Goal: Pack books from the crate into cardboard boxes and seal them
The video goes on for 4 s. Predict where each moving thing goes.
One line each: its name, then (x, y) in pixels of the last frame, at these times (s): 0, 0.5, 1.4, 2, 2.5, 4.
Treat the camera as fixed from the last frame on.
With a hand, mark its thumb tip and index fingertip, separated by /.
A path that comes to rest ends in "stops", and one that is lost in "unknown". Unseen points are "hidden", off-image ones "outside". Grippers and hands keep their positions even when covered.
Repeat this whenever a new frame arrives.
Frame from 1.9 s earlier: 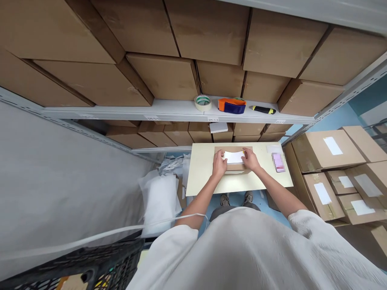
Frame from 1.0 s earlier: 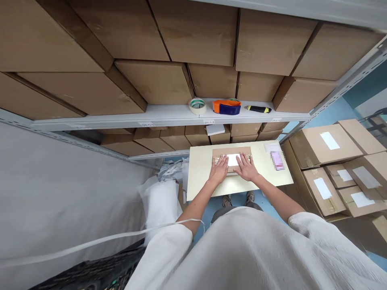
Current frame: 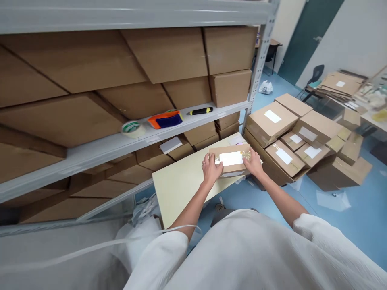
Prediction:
small taped cardboard box: (232, 160) (280, 164) (307, 135) (304, 131) (306, 129) hidden
white shipping label: (231, 159) (278, 161) (307, 132) (306, 129) (307, 127) hidden
left hand: (220, 162)/(215, 154) (270, 167)/(262, 155) (294, 137)/(301, 131) (287, 137)/(296, 133) (285, 137)/(292, 134) (189, 200)/(188, 189)
right hand: (244, 158)/(250, 147) (293, 164)/(297, 158) (318, 146)/(325, 143) (315, 144)/(321, 142) (312, 142)/(312, 139) (202, 182)/(197, 184)

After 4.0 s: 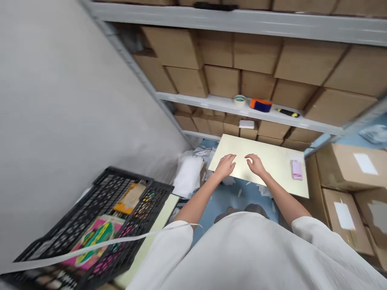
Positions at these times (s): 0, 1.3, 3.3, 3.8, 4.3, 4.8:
tan book with colorful cover graphic: (131, 197) (131, 197) (118, 207) (119, 177) (206, 158) (237, 159)
left hand: (234, 163)/(238, 156) (104, 253)/(103, 236) (122, 211)/(116, 208) (115, 192)/(116, 187) (195, 163)/(197, 158) (229, 161)/(226, 156)
right hand: (248, 160)/(244, 159) (120, 219)/(117, 223) (114, 196)/(116, 195) (128, 163)/(132, 159) (216, 150)/(218, 149) (249, 160)/(248, 160)

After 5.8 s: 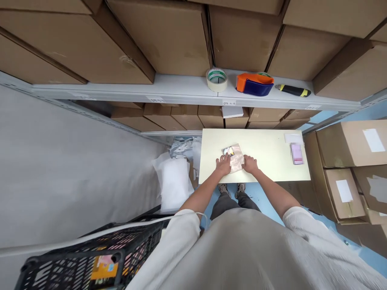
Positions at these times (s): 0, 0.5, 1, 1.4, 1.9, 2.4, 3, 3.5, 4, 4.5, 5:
tan book with colorful cover graphic: (233, 157) (232, 156) (242, 151) (233, 153) (232, 153) (233, 154) (239, 153) (226, 153) (222, 153) (214, 143) (212, 141)
left hand: (230, 168)/(231, 156) (229, 169)/(230, 159) (242, 155)/(240, 151) (234, 153)/(235, 150) (228, 161)/(228, 153) (231, 165)/(230, 157) (238, 156)/(240, 153) (222, 157)/(221, 150) (221, 171)/(222, 161) (214, 163)/(214, 151) (220, 158)/(224, 150)
right hand: (243, 164)/(243, 157) (240, 166)/(242, 160) (246, 156)/(249, 156) (238, 159)/(237, 158) (240, 161)/(239, 158) (241, 160)/(242, 156) (244, 154)/(243, 155) (234, 162)/(232, 160) (228, 165)/(227, 160) (220, 162)/(221, 150) (239, 149)/(238, 142)

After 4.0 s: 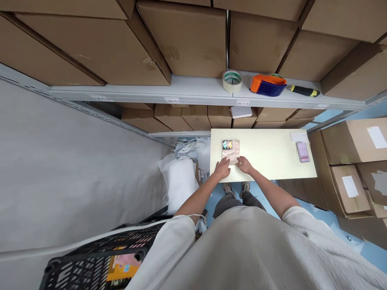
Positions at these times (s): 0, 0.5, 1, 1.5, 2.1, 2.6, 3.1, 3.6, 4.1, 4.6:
tan book with colorful cover graphic: (230, 151) (222, 142) stops
black and yellow utility knife: (304, 91) (304, 91) (304, 91) (302, 91) (306, 97) (293, 152) (291, 154) (291, 155) (294, 158) (294, 158)
left hand: (231, 169)/(231, 160) (222, 161)/(222, 150) (230, 157)/(232, 149) (255, 155)/(257, 149) (270, 157)/(271, 151) (275, 163)/(276, 159) (271, 165)/(272, 160) (271, 164)/(273, 159) (265, 160)/(267, 155) (255, 158)/(258, 152)
right hand: (237, 164)/(235, 159) (229, 160)/(229, 149) (249, 147)/(247, 141) (305, 102)/(305, 95) (308, 105)/(307, 98) (293, 159)/(292, 157) (290, 159)/(290, 157) (293, 155)/(292, 154) (288, 118)/(285, 111) (274, 92)/(273, 88)

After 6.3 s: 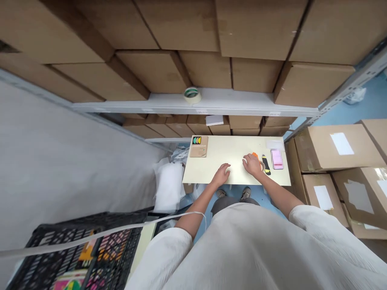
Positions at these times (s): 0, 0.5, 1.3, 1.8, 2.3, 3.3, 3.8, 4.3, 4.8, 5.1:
white foam wrapping sheet: hidden hidden hidden hidden (166, 185) (164, 183) (154, 183) (156, 181) (164, 188) (165, 188)
left hand: (228, 171)/(231, 166) (189, 186)/(190, 179) (166, 184)/(166, 179) (181, 180)/(180, 178) (185, 181)/(183, 178) (180, 184)/(179, 180) (168, 176)/(163, 174) (142, 193)/(143, 193) (166, 190)/(168, 188) (171, 193)/(172, 190)
right hand: (243, 160)/(243, 159) (199, 169)/(200, 168) (165, 171)/(166, 171) (180, 166)/(181, 167) (181, 170)/(181, 167) (174, 161)/(175, 161) (162, 168)/(163, 167) (174, 172)/(174, 172) (179, 176)/(180, 174) (177, 176)/(177, 175)

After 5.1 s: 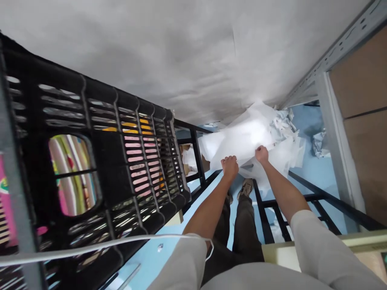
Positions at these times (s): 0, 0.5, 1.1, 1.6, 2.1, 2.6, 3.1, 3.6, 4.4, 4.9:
white foam wrapping sheet: (236, 143) (242, 146) (345, 250) (310, 288) (305, 289) (303, 278) (301, 277) stops
left hand: (234, 164)/(237, 161) (258, 176)/(266, 162) outside outside outside outside outside outside (305, 270)/(336, 264) (294, 263)/(333, 268)
right hand: (256, 151)/(257, 151) (283, 151)/(284, 151) outside outside outside outside outside outside (358, 285)/(358, 271) (358, 276)/(361, 281)

